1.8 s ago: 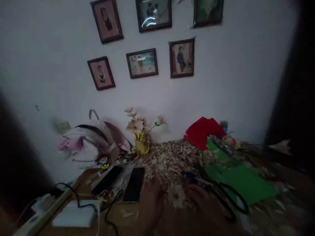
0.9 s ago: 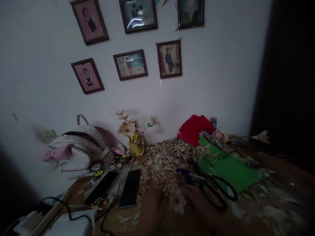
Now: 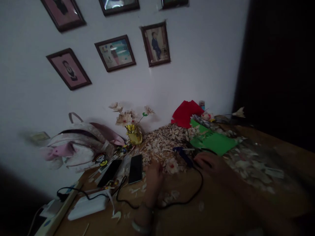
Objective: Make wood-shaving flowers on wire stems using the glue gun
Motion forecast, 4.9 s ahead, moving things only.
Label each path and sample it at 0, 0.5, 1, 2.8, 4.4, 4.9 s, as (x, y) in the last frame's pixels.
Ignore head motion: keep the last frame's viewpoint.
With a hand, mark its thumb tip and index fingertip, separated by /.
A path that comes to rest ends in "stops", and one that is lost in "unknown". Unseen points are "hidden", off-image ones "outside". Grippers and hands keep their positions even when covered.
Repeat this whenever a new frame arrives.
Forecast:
wood-shaving flower on wire stem: (171, 166) (173, 166) (173, 167) (172, 173) (175, 175) (170, 167)
left hand: (160, 168)/(162, 168) (160, 169)/(164, 168) (160, 168)/(164, 167) (163, 161)/(163, 168) (167, 163)/(168, 170) unknown
right hand: (197, 160)/(193, 163) (197, 174)/(192, 174) (183, 167)/(179, 166) (181, 166)/(177, 168) unknown

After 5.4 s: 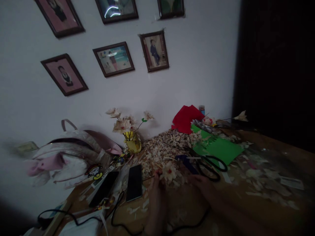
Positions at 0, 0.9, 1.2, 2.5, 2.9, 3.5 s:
wood-shaving flower on wire stem: (169, 172) (175, 172) (176, 175) (185, 177) (188, 186) hidden
left hand: (159, 172)/(161, 171) (164, 173)/(165, 172) (165, 174)/(165, 172) (167, 177)/(167, 174) (180, 189)/(176, 194) unknown

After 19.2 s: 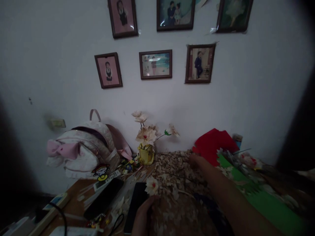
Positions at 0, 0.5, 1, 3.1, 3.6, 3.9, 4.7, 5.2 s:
wood-shaving flower on wire stem: (152, 186) (160, 189) (168, 191) (174, 197) stops

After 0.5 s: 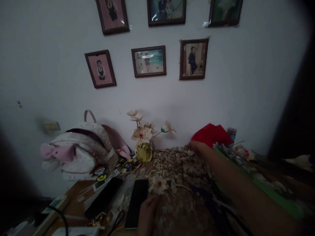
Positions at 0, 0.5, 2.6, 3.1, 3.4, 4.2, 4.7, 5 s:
wood-shaving flower on wire stem: (158, 185) (166, 187) (172, 192) stops
small wood-shaving petal: hidden hidden outside (200, 231) (201, 233) (201, 229) (203, 235) (195, 227)

